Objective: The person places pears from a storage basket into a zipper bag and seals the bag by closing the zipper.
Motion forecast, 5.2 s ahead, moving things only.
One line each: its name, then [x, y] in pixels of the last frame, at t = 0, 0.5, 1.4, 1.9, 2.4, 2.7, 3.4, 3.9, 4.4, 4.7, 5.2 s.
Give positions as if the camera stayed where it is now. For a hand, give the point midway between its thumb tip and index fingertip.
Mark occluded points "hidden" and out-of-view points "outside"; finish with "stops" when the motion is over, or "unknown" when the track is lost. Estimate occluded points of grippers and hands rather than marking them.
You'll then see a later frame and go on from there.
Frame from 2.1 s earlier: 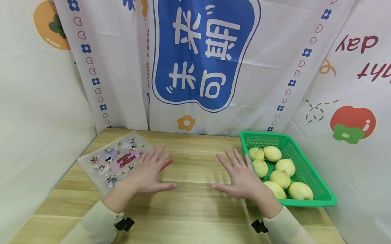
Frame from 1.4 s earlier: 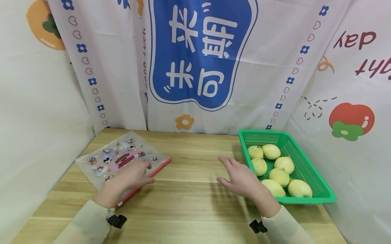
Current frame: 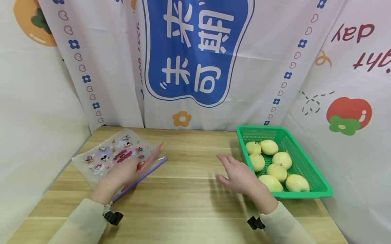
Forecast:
clear bag with red zipper: [119, 156] [150, 166] [182, 171] [190, 149] [190, 153] [191, 153] [192, 155] stops
left hand: [137, 170] [161, 161] [193, 144] [168, 130] [171, 133] [181, 130] [186, 129] [188, 131] stops
right hand: [212, 164] [205, 161] [191, 147] [214, 136] [218, 140] [215, 136] [213, 135] [227, 128] [249, 145] [256, 151] [255, 155]

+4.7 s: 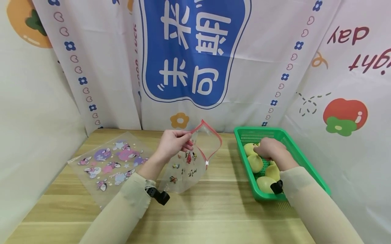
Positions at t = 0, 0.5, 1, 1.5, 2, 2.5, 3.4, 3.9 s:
yellow pear: [255, 163] [255, 163] [256, 163] [254, 146] [245, 127] [223, 124] hidden hidden
right hand: [254, 153] [254, 157] [253, 155] [256, 138] [251, 124] [229, 119] [203, 140] [198, 148]

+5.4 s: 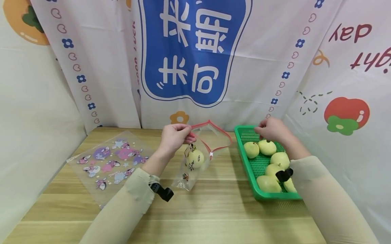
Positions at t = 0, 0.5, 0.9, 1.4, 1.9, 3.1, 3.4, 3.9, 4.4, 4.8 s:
yellow pear: [274, 172] [274, 172] [274, 172] [274, 172] [276, 173] [267, 145] [261, 132] [244, 112] [218, 124] [208, 145]
right hand: [251, 133] [272, 148] [273, 160] [275, 166] [275, 167] [268, 137] [264, 126] [250, 112] [224, 122] [208, 139]

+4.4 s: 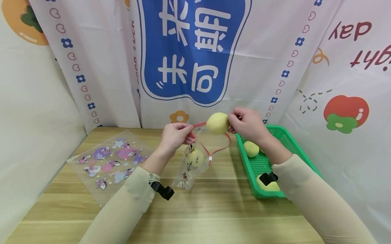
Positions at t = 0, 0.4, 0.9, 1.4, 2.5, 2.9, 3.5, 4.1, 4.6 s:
yellow pear: [218, 123] [208, 144] [200, 163] [192, 172] stops
right hand: [224, 121] [208, 138] [199, 151] [212, 138] [266, 138] [274, 148] [272, 154] [272, 157] [273, 150]

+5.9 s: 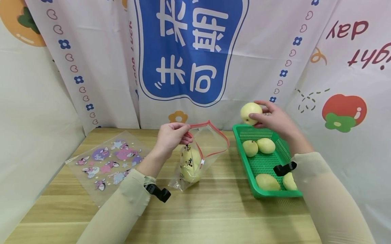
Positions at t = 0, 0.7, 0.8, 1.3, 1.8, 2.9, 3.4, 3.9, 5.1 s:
yellow pear: [251, 113] [215, 126] [211, 131] [206, 142] [205, 149] [203, 158] stops
right hand: [246, 108] [208, 123] [204, 129] [199, 139] [195, 148] [203, 144] [227, 130] [241, 132] [242, 149]

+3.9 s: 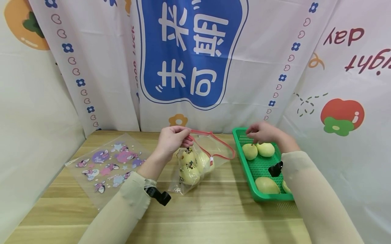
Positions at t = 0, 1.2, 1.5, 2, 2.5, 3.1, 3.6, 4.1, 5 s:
yellow pear: [250, 152] [250, 154] [252, 156] [255, 147] [253, 125] [230, 119] [211, 138] [202, 147] [187, 151]
right hand: [241, 136] [242, 152] [243, 154] [248, 144] [247, 122] [225, 118] [206, 137] [196, 145] [203, 145]

